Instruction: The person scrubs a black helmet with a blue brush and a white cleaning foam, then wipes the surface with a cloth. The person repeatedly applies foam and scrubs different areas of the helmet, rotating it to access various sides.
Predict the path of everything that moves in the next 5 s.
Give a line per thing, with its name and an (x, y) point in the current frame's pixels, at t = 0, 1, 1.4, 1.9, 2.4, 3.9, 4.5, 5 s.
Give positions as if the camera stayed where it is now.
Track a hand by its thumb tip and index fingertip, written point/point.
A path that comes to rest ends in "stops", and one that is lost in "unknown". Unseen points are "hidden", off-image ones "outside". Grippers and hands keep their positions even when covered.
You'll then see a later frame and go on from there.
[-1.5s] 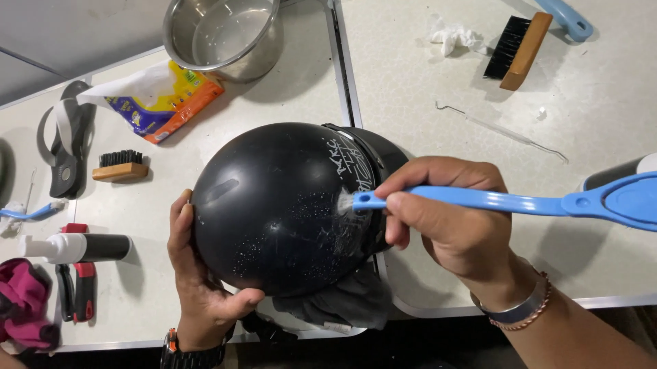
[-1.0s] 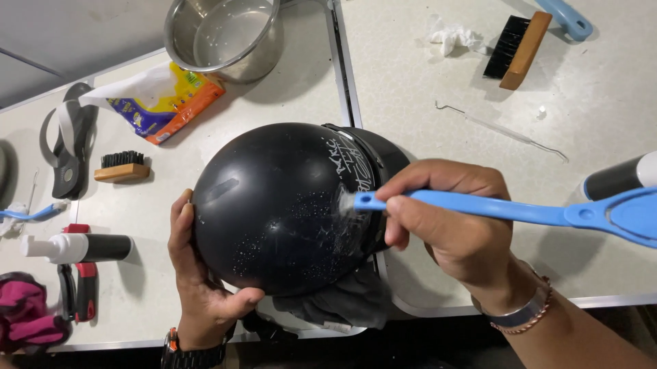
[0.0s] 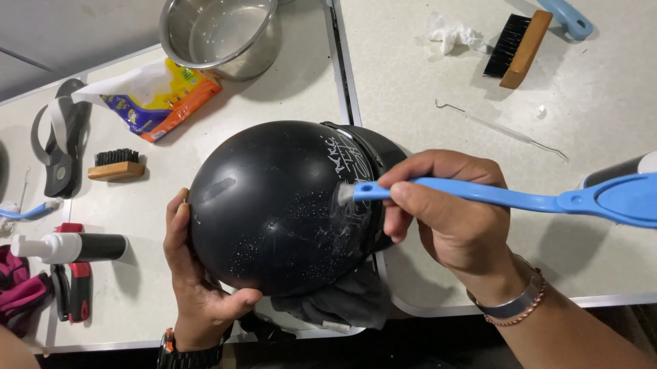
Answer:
black helmet: (289, 207) (291, 206) (295, 207) (296, 208) (296, 208) (295, 207) (292, 210) (278, 215)
long blue double-ended brush: (524, 201) (491, 246) (450, 281) (446, 290) (450, 289) (421, 330) (389, 323) (361, 331)
right hand: (394, 187)/(379, 184) (391, 198)/(386, 183) (378, 244)/(383, 216) (373, 234)/(376, 220) (379, 243)/(384, 225) (354, 272)/(345, 250) (333, 272)/(335, 246) (304, 278)/(304, 263)

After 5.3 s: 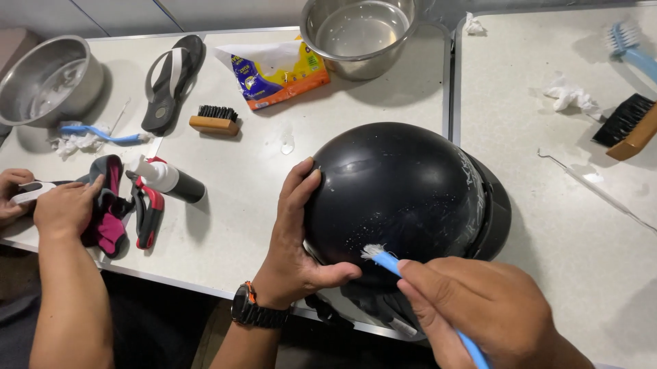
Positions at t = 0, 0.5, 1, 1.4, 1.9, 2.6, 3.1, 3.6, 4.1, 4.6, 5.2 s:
long blue double-ended brush: (467, 341) outside (569, 267) (576, 262) (576, 262) (576, 262) (576, 262) (576, 262) (576, 262) (583, 269) (641, 332)
black foam bottle with white pump: outside outside outside outside (480, 270) outside outside outside outside outside outside
right hand: (406, 282)/(406, 265) (572, 291)/(565, 306) (541, 267)/(569, 291) outside (471, 283)/(471, 229) outside outside (629, 293)/outside outside (571, 294)/(584, 299) (534, 269)/(563, 288)

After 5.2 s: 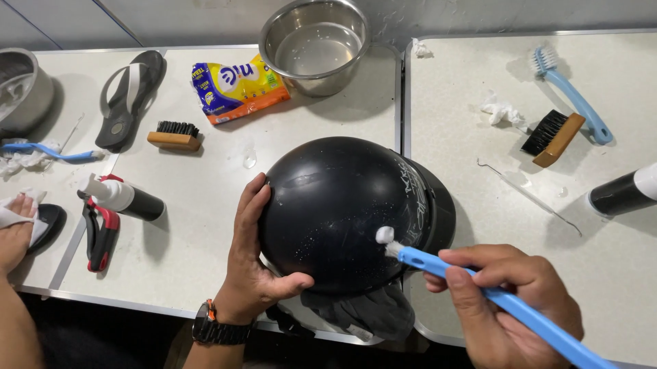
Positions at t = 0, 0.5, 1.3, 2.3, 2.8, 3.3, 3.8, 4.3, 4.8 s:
long blue double-ended brush: (524, 313) (495, 298) (439, 299) (524, 289) (550, 289) (552, 291) (520, 312) (497, 318) (478, 312)
right hand: (456, 265)/(480, 281) (427, 244)/(445, 271) (381, 247)/(408, 279) (439, 227)/(473, 265) (450, 228)/(485, 262) (453, 231)/(486, 266) (436, 252)/(477, 291) (415, 250)/(456, 290) (394, 245)/(440, 282)

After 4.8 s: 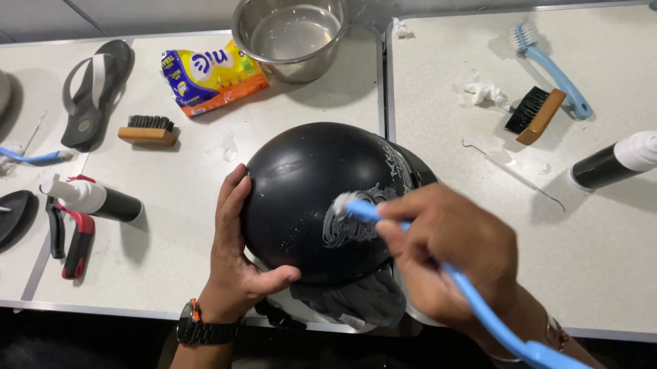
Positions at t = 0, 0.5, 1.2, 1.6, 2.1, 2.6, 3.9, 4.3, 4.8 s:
black helmet: (335, 203) (334, 202) (330, 206) (321, 208) (324, 210) (331, 207) (338, 203) stops
long blue double-ended brush: (472, 295) (437, 306) (398, 328) (359, 347) (383, 352) (461, 340) (505, 323) (514, 330) (518, 330)
left hand: (297, 271)/(248, 179) (297, 271)/(248, 179) (305, 289)/(250, 178) stops
right hand: (382, 230)/(431, 266) (367, 245)/(412, 282) (329, 263)/(363, 290) (309, 281)/(345, 308) (328, 282)/(369, 315) (395, 268)/(440, 310) (438, 253)/(470, 295) (443, 251)/(473, 296) (447, 250)/(478, 295)

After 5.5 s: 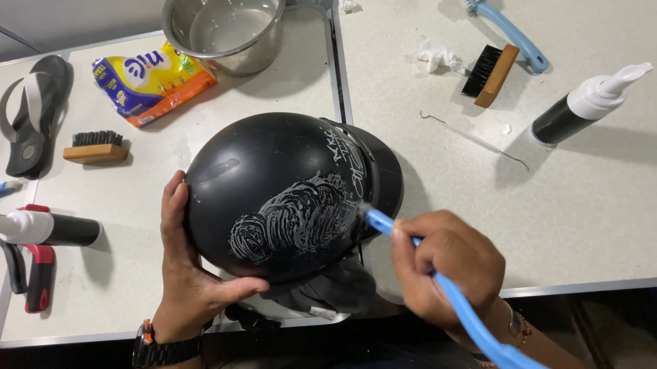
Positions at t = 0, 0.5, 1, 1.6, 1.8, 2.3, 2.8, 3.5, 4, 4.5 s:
long blue double-ended brush: (460, 304) (457, 293) (486, 275) (511, 220) (516, 209) (515, 205) (524, 216) (515, 251) (511, 248) (503, 232)
right hand: (394, 232)/(428, 273) (392, 218)/(422, 261) (396, 210)/(431, 249) (403, 200)/(439, 229) (408, 200)/(443, 223) (407, 201)/(445, 225) (415, 199)/(447, 229) (406, 207)/(443, 244) (406, 207)/(443, 242) (406, 210)/(440, 237)

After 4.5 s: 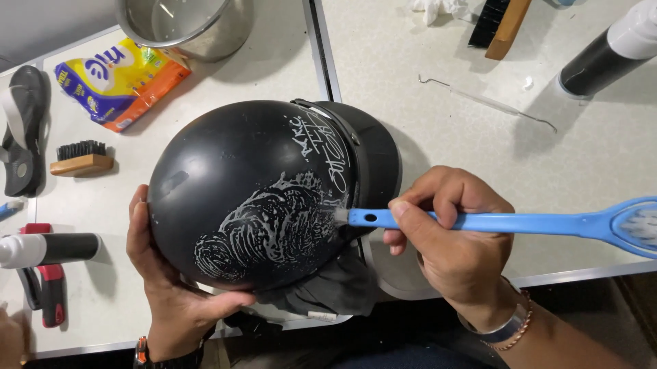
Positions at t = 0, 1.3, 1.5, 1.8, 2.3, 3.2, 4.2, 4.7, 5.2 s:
long blue double-ended brush: (518, 222) (506, 229) (500, 233) (499, 227) (503, 229) (507, 231) (504, 229) (502, 239) (508, 236)
right hand: (398, 202)/(440, 233) (387, 199)/(435, 233) (381, 205)/(430, 238) (384, 201)/(434, 235) (390, 201)/(438, 237) (389, 201)/(436, 236) (387, 206)/(436, 239) stops

